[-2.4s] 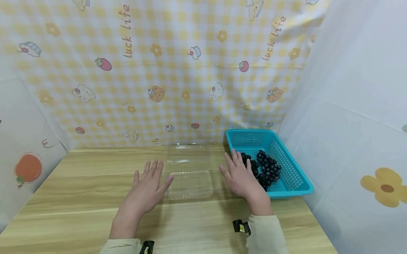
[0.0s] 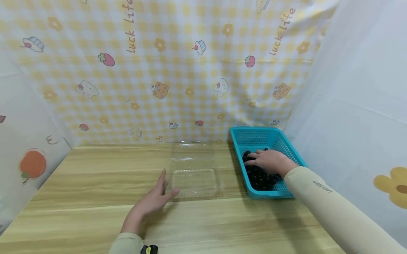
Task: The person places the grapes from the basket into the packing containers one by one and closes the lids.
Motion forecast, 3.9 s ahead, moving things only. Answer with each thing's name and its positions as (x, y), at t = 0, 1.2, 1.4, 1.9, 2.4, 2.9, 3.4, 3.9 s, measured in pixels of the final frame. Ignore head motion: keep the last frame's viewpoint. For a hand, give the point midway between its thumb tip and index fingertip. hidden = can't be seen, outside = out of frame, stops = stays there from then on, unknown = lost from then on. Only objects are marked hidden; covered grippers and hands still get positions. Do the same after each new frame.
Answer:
large bunch of black grapes: (259, 176) (259, 175) (259, 175) (264, 174) (271, 164) (270, 153) (262, 147) (240, 144)
right hand: (254, 166) (251, 169) (252, 170) (254, 163) (261, 146) (265, 136) (257, 128) (236, 125)

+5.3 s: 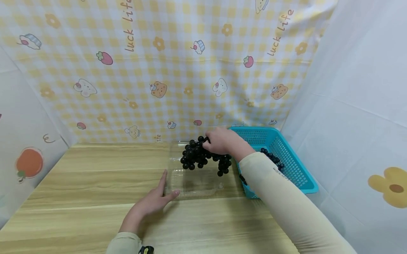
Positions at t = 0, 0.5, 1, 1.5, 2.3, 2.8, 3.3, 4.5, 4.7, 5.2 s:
large bunch of black grapes: (205, 154) (195, 156) (187, 163) (188, 167) (189, 172) (186, 174) (187, 173) (191, 171) stops
right hand: (206, 145) (195, 146) (190, 152) (192, 160) (189, 163) (175, 175) (174, 173) (210, 165) stops

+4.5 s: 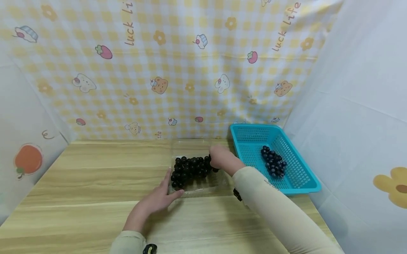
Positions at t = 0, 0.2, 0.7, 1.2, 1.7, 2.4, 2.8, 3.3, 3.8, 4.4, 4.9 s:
right hand: (212, 163) (211, 164) (210, 164) (210, 170) (211, 177) (213, 178) (215, 175) (224, 153) (246, 149) (262, 150) (264, 154)

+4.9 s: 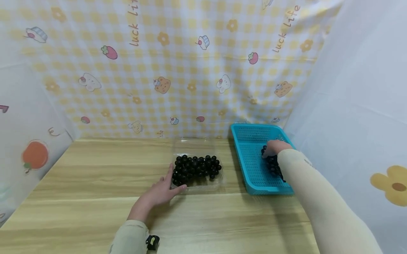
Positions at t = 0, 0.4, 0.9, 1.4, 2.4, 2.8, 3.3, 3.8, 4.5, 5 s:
small bunch of dark purple grapes: (272, 162) (271, 162) (269, 160) (267, 160) (271, 150) (264, 147) (244, 149) (224, 160) (208, 171) (203, 176)
right hand: (265, 154) (264, 158) (264, 161) (267, 164) (269, 147) (261, 144) (242, 147) (224, 157) (208, 166) (198, 172)

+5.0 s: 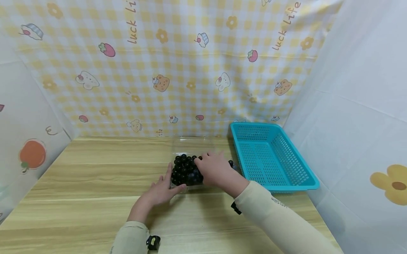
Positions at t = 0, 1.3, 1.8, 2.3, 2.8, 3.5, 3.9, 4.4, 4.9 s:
small bunch of dark purple grapes: (202, 175) (203, 175) (199, 176) (201, 174) (200, 176) (200, 176) (196, 177) stops
right hand: (197, 171) (192, 180) (196, 175) (208, 169) (208, 177) (204, 179) (193, 179) (191, 181) (190, 183)

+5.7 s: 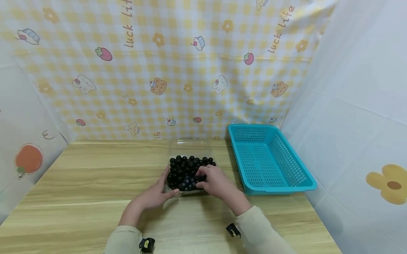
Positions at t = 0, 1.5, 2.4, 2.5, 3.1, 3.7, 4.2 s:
clear plastic clamshell container: (191, 166) (192, 168) (192, 165) (192, 162) (192, 163) (192, 169) (193, 175)
left hand: (171, 179) (160, 151) (158, 146) (158, 145) (158, 135) (156, 151) (158, 172)
right hand: (193, 184) (216, 152) (217, 148) (216, 148) (218, 143) (223, 151) (221, 173)

